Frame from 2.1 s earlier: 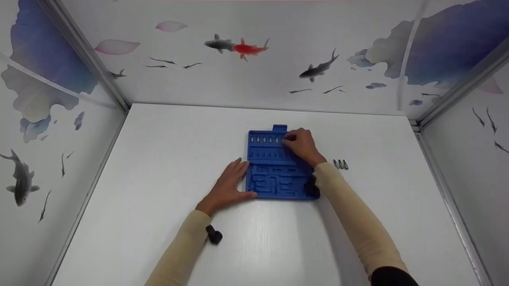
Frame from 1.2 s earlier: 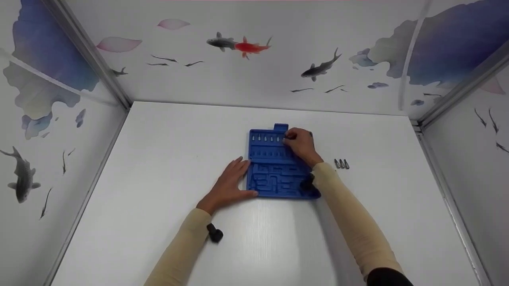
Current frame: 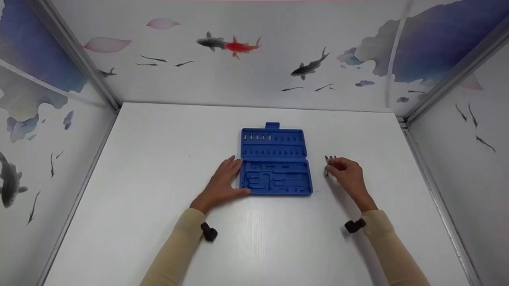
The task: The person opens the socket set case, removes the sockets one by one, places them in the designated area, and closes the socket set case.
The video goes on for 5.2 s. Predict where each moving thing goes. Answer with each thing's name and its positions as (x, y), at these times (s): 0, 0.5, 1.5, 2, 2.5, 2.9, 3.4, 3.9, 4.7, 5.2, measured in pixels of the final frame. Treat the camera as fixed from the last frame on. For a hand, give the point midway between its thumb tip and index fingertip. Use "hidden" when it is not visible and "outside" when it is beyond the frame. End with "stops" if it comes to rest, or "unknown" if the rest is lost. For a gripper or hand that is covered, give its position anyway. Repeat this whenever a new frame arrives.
small silver bit socket: (328, 163) (333, 171) stops
right hand: (330, 165) (337, 173) (327, 155) (295, 148) (283, 143) (279, 140) (272, 137) (272, 137) (274, 138) (279, 134)

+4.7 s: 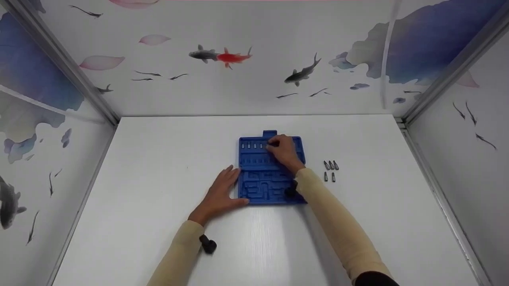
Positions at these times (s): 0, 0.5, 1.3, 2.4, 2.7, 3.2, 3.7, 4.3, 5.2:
small silver bit socket: (267, 145) (272, 141) (326, 159) (340, 176) (340, 176) hidden hidden (336, 178) (336, 178)
right hand: (271, 146) (276, 141) (328, 162) (344, 179) (344, 179) (330, 168) (301, 156) (275, 149) (265, 145)

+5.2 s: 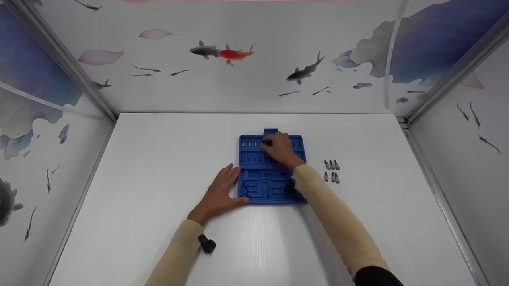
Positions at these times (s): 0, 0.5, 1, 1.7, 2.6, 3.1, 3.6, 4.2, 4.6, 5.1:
small silver bit socket: (262, 144) (262, 143) (263, 139) (317, 154) (345, 175) (343, 177) stops
right hand: (266, 144) (266, 143) (268, 139) (319, 156) (347, 178) (346, 178) (349, 171) (313, 161) (288, 155) (268, 150)

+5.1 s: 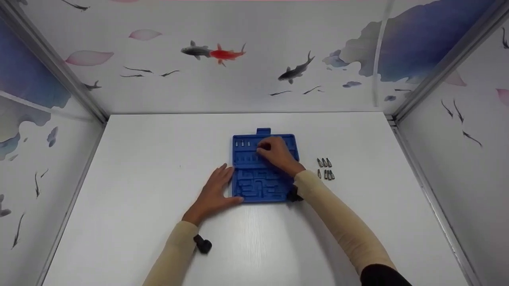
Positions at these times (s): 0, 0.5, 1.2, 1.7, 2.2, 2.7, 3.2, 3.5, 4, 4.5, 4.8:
small silver bit socket: (249, 144) (249, 144) (248, 143) (247, 142) (262, 139) (302, 148) (331, 163) (340, 169) (337, 172) stops
right hand: (261, 149) (253, 144) (252, 142) (252, 142) (265, 141) (304, 149) (334, 163) (342, 170) (341, 173) (336, 164) (310, 159)

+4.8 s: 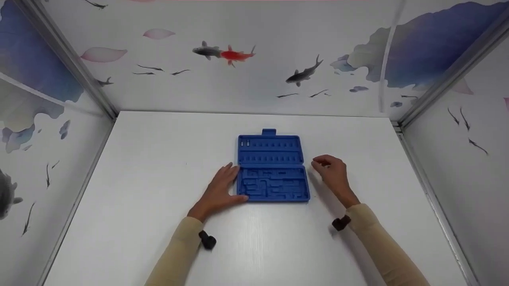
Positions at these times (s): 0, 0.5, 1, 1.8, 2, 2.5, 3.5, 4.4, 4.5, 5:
small silver bit socket: (248, 144) (248, 144) (248, 144) (248, 143) (249, 143) (248, 144) (248, 142) (282, 144) (292, 147) (333, 156)
right hand: (315, 162) (283, 156) (264, 149) (252, 144) (252, 143) (252, 143) (251, 142) (285, 145) (295, 148) (334, 158)

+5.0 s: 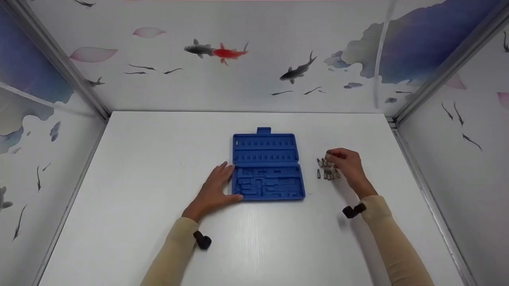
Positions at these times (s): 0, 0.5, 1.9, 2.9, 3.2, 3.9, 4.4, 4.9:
small silver bit socket: (328, 153) (336, 162) hidden (334, 161) stops
right hand: (329, 156) (339, 163) (311, 151) (254, 148) (247, 145) (243, 143) stops

